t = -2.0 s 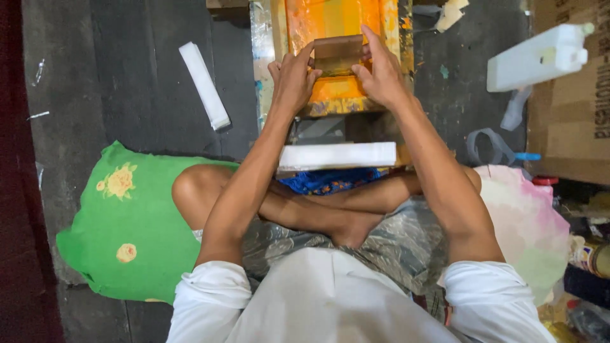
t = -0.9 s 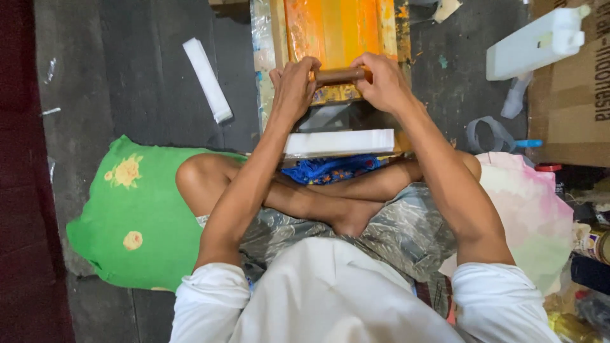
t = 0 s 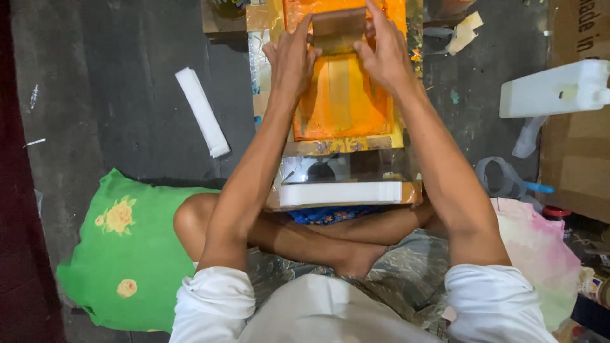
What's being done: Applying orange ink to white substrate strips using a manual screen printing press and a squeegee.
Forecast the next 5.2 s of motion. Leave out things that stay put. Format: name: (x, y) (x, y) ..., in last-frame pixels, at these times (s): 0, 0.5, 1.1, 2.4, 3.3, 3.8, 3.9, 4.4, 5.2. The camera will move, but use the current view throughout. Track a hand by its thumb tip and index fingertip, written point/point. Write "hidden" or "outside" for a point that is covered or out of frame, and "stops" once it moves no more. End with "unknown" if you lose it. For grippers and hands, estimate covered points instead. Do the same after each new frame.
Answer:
wooden squeegee: (338, 29) (340, 71) (343, 122) (339, 99) (338, 81) (334, 50) (337, 66) (340, 122) (396, 105)
orange-inked printing screen frame: (341, 71) (341, 71) (341, 71) (341, 71) (341, 71) (341, 71) (341, 71) (341, 71) (340, 91)
left hand: (312, 48)/(310, 14) (306, 76)/(316, 71) (318, 137)/(319, 126) (307, 106)/(317, 93) (316, 100)/(310, 62) (304, 50)/(313, 41) (308, 71)/(315, 60) (319, 133)/(322, 117) (311, 141)/(279, 106)
right hand: (355, 40)/outside (358, 74)/(355, 65) (359, 139)/(360, 122) (357, 104)/(354, 93) (352, 97)/(361, 57) (351, 49)/(346, 37) (354, 69)/(349, 59) (356, 137)/(355, 119) (406, 131)/(416, 124)

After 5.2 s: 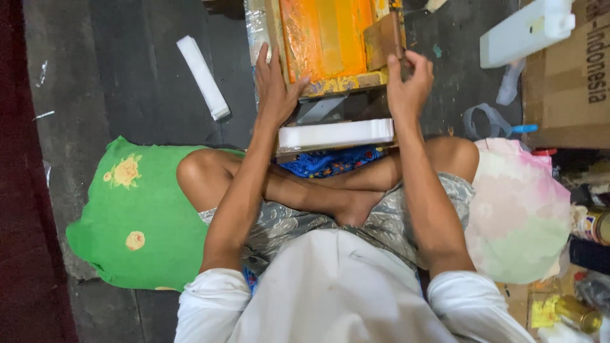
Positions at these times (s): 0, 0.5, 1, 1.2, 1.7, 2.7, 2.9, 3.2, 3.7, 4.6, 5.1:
orange-inked printing screen frame: (332, 38) (330, 31) (324, 6) outside (337, 21) (330, 25) stops
translucent white strip: hidden hidden (328, 40) (325, 47) (351, 82) (173, 58) (200, 71) (198, 71) (199, 68) hidden hidden
left hand: (307, 77)/(276, 44) (295, 87)/(275, 55) outside outside (285, 53)/(262, 17) (194, 82)/(201, 84) (196, 75)/(205, 79) (191, 73)/(195, 85) (201, 67)/(198, 69) (201, 58)/(194, 50) (278, 125)/(276, 113)
right hand: (394, 58)/(403, 53) (355, 103)/(353, 108) (339, 99)/(333, 82) (336, 99)/(330, 92) (387, 72)/(382, 71) (189, 72)/(187, 70) (212, 95)/(206, 89) (214, 103)/(210, 99) (208, 78)/(201, 71) (242, 31)/(239, 43) (343, 121)/(339, 110)

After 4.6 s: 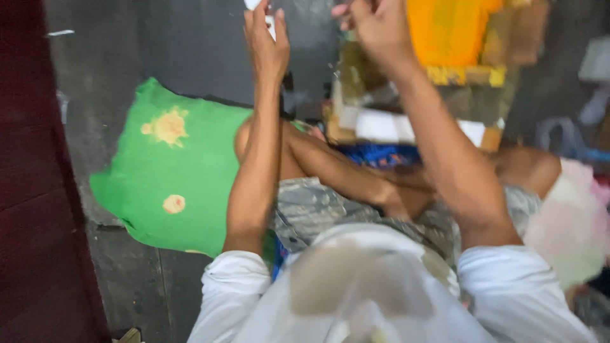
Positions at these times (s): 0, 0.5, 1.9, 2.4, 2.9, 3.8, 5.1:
orange-inked printing screen frame: (448, 33) (448, 33) (448, 33) (448, 33) (448, 33) (448, 33) (480, 11)
translucent white strip: hidden (399, 129) (414, 129) (460, 117) (441, 104) (467, 138) (450, 88)
stack of white strips: (419, 130) (419, 130) (419, 130) (419, 130) (425, 140) (455, 163) (426, 143)
left hand: (279, 13)/(271, 1) (356, 119)/(358, 104) (462, 138)/(466, 120) (414, 117)/(420, 117) (407, 110)/(409, 116) (446, 138)/(440, 141) (410, 45)/(386, 6)
right hand: outside/(344, 12) (440, 134)/(439, 120) (483, 141)/(478, 132) (516, 128)/(510, 121) (456, 152)/(474, 120) (477, 153)/(516, 120) (489, 118)/(480, 100)

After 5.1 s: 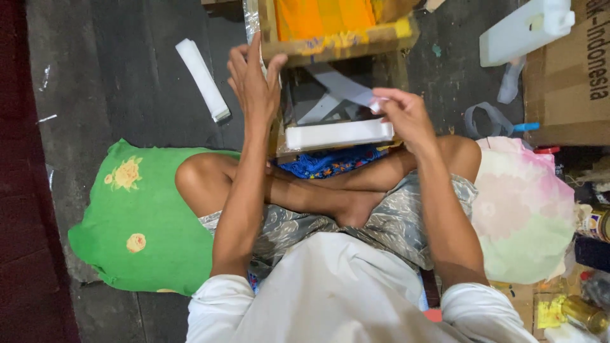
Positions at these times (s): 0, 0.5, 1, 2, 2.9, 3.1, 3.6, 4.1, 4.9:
orange-inked printing screen frame: (334, 23) outside (304, 25) (330, 58) (328, 36) stops
translucent white strip: (343, 86) (323, 45) (327, 48) hidden hidden hidden hidden hidden hidden
left hand: (281, 56)/(260, 35) outside outside/(257, 4) (292, 93)/(274, 69) (325, 152)/(316, 124) (317, 153)/(317, 126) (307, 148)/(313, 127) (307, 137)/(309, 131) (312, 151)/(315, 118)
right hand: (382, 102)/(372, 91) (335, 108)/(327, 91) (336, 110)/(332, 93) (374, 128)/(367, 111) (368, 143)/(369, 116) (372, 145)/(365, 124) (379, 141)/(372, 128) (379, 126)/(372, 119) (379, 138)/(375, 117)

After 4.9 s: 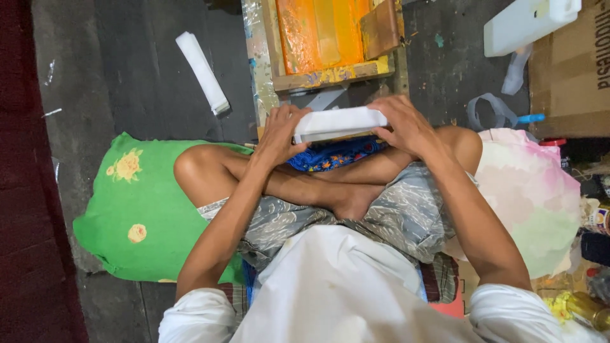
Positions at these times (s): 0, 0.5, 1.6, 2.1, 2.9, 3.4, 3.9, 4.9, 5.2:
wooden squeegee: (379, 30) (379, 30) outside (329, 61) outside (321, 1) (330, 62) outside outside
left hand: (307, 143)/(309, 109) (306, 128)/(301, 99) (301, 6)/outside (308, 69)/(314, 53) (304, 23)/outside (299, 12)/outside (307, 72)/(307, 55) (304, 14)/outside outside
right hand: (375, 130)/(370, 108) (378, 113)/(381, 80) (326, 0)/outside (334, 68)/(331, 49) (334, 0)/outside outside (347, 64)/(341, 49) outside outside

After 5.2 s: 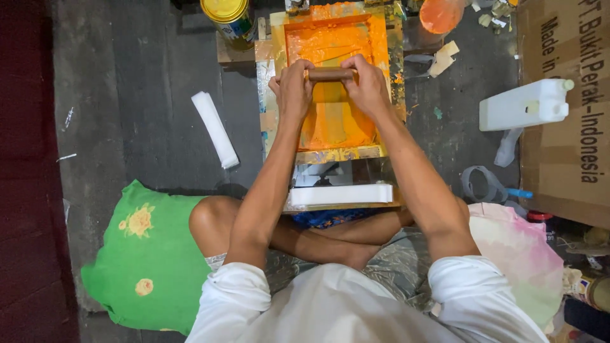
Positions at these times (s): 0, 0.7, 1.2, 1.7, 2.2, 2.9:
wooden squeegee: (331, 74) (340, 145) (340, 137) (332, 73) (334, 102) (337, 142)
left hand: (304, 80)/(312, 70) (319, 149)/(321, 138) (324, 144)/(314, 130) (315, 86)/(311, 77) (312, 107)/(314, 96) (316, 147)/(317, 137)
right hand: (344, 77)/(344, 68) (354, 151)/(351, 136) (356, 149)/(354, 120) (346, 81)/(346, 55) (350, 102)/(343, 94) (355, 152)/(350, 132)

